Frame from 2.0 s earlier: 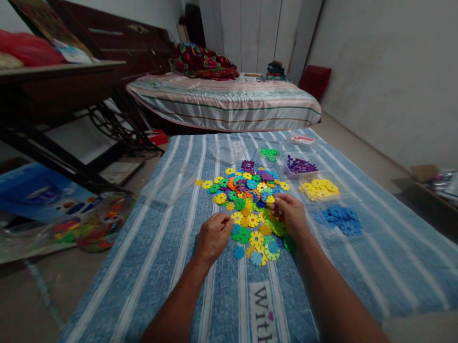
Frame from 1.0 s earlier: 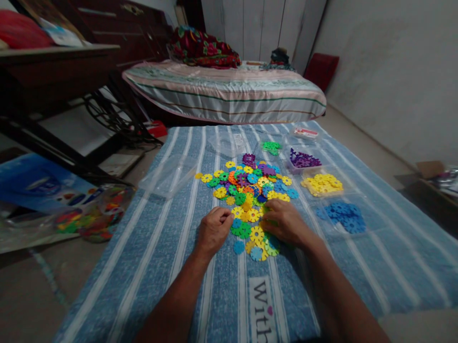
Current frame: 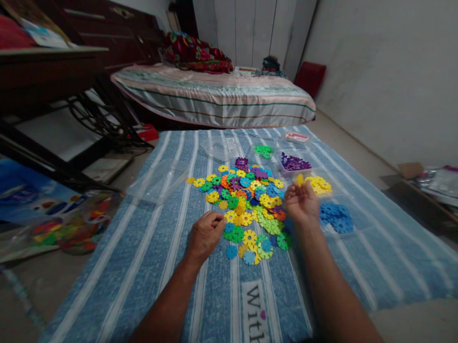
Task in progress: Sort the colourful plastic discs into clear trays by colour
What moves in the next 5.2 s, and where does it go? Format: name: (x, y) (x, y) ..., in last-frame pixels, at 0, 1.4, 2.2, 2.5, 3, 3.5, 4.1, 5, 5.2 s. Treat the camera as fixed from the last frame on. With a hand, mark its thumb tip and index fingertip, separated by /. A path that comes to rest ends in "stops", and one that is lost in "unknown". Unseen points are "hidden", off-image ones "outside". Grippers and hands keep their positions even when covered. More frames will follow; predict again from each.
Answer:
right hand: (303, 179)/(296, 186) (285, 187)/(283, 191) (272, 204)/(272, 205) (268, 208)/(268, 210) (267, 214)/(269, 215) (268, 203)/(267, 211) (281, 194)/(279, 195) (263, 212)/(261, 210) (261, 213)/(257, 209)

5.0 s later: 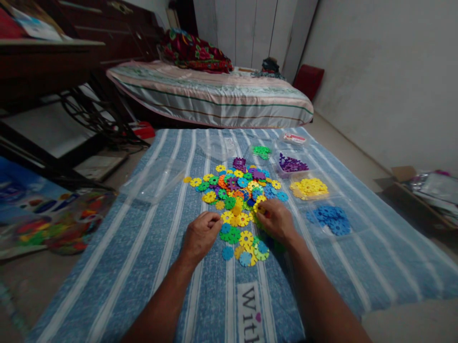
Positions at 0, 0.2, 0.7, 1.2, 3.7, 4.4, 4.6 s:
right hand: (260, 213)/(258, 211) (258, 214)/(254, 210) (267, 203)/(263, 206) (265, 207)/(264, 203) unknown

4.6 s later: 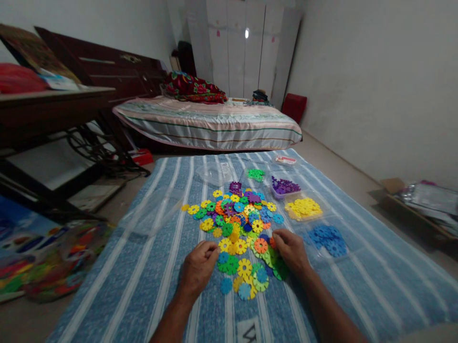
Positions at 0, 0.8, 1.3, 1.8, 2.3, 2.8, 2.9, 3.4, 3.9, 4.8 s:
yellow plastic disc: hidden hidden hidden (226, 238) (237, 238) (250, 237) (249, 240) hidden hidden hidden
left hand: (217, 249)/(219, 253) (222, 247)/(222, 251) (239, 240)/(236, 226) (231, 237)/(232, 232) (227, 235)/(230, 233) (242, 241)/(245, 241) (244, 242)/(247, 242) (234, 237)/(235, 233) (237, 242)/(236, 232) (246, 239)/(245, 243)
right hand: (273, 236)/(270, 239) (274, 231)/(273, 234) (273, 231)/(272, 234) (273, 231)/(271, 233) (273, 231)/(271, 233) (250, 242)/(246, 237) (248, 243)/(246, 245) (281, 212)/(278, 214) (266, 225)/(265, 230) (255, 236)/(250, 230)

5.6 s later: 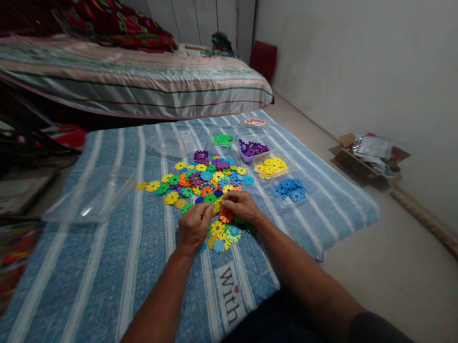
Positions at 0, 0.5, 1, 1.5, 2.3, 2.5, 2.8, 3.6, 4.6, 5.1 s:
yellow plastic disc: (218, 205) (218, 202) (219, 197) (238, 161) hidden hidden hidden hidden hidden hidden
yellow plastic disc: hidden hidden hidden hidden hidden hidden hidden (198, 208) (212, 197) hidden
left hand: (212, 208)/(212, 210) (211, 207)/(211, 210) (200, 206)/(201, 208) (199, 208)/(200, 209) (203, 205)/(202, 207) (203, 206)/(201, 206) (202, 207)/(200, 207) (200, 209)/(201, 204) (204, 211)/(205, 202) (215, 217)/(213, 209)
right hand: (220, 203)/(223, 206) (219, 200)/(224, 202) (220, 196)/(225, 198) (240, 163)/(242, 165) (242, 174)/(246, 177) (239, 177)/(243, 178) (235, 180)/(238, 181) (231, 176)/(232, 179) (215, 196)/(219, 198) (229, 181)/(232, 183)

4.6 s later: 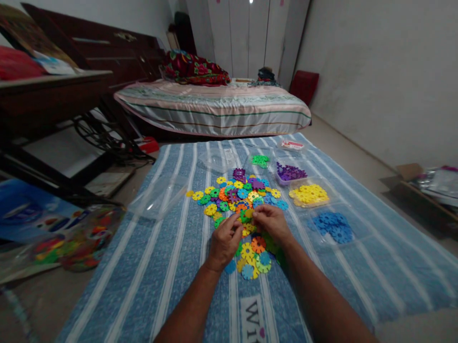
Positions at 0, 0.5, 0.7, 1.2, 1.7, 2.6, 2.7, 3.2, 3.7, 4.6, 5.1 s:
orange plastic disc: hidden hidden hidden (244, 234) (244, 234) (244, 234) (244, 234) (244, 234) (244, 234) (219, 221) (219, 200)
left hand: (240, 226)/(241, 217) (249, 234)/(247, 226) (247, 234)/(246, 227) (242, 225)/(244, 228) (242, 226)/(244, 224) (237, 225)/(240, 223) (237, 225)/(240, 223) (238, 225)/(240, 223) (245, 237)/(243, 231) (218, 215)/(217, 221) (218, 199)/(215, 200)
right hand: (253, 214)/(255, 215) (268, 201)/(269, 203) (264, 203)/(265, 206) (253, 214)/(253, 216) (247, 224)/(248, 228) (272, 200)/(271, 202) (273, 199)/(273, 202) (279, 199)/(276, 202) (275, 201)/(273, 203) (273, 203)/(271, 204) (271, 203)/(268, 205)

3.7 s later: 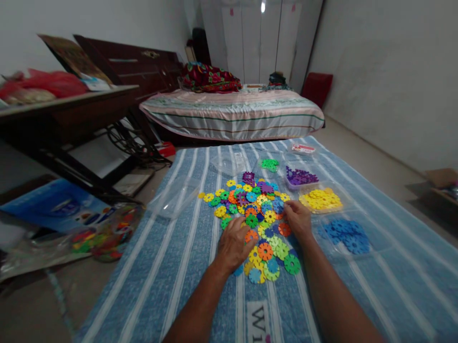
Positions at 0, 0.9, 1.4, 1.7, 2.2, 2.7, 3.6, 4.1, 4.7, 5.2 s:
orange plastic disc: (251, 236) (229, 221) (229, 201) (230, 160) (230, 163) stops
orange plastic disc: hidden (251, 212) (251, 212) (251, 212) (251, 212) (251, 212) (258, 205) stops
left hand: (254, 239)/(251, 233) (227, 216)/(226, 222) (228, 200)/(225, 201) (231, 165)/(227, 165) (239, 192)/(240, 193) (258, 211)/(256, 208) stops

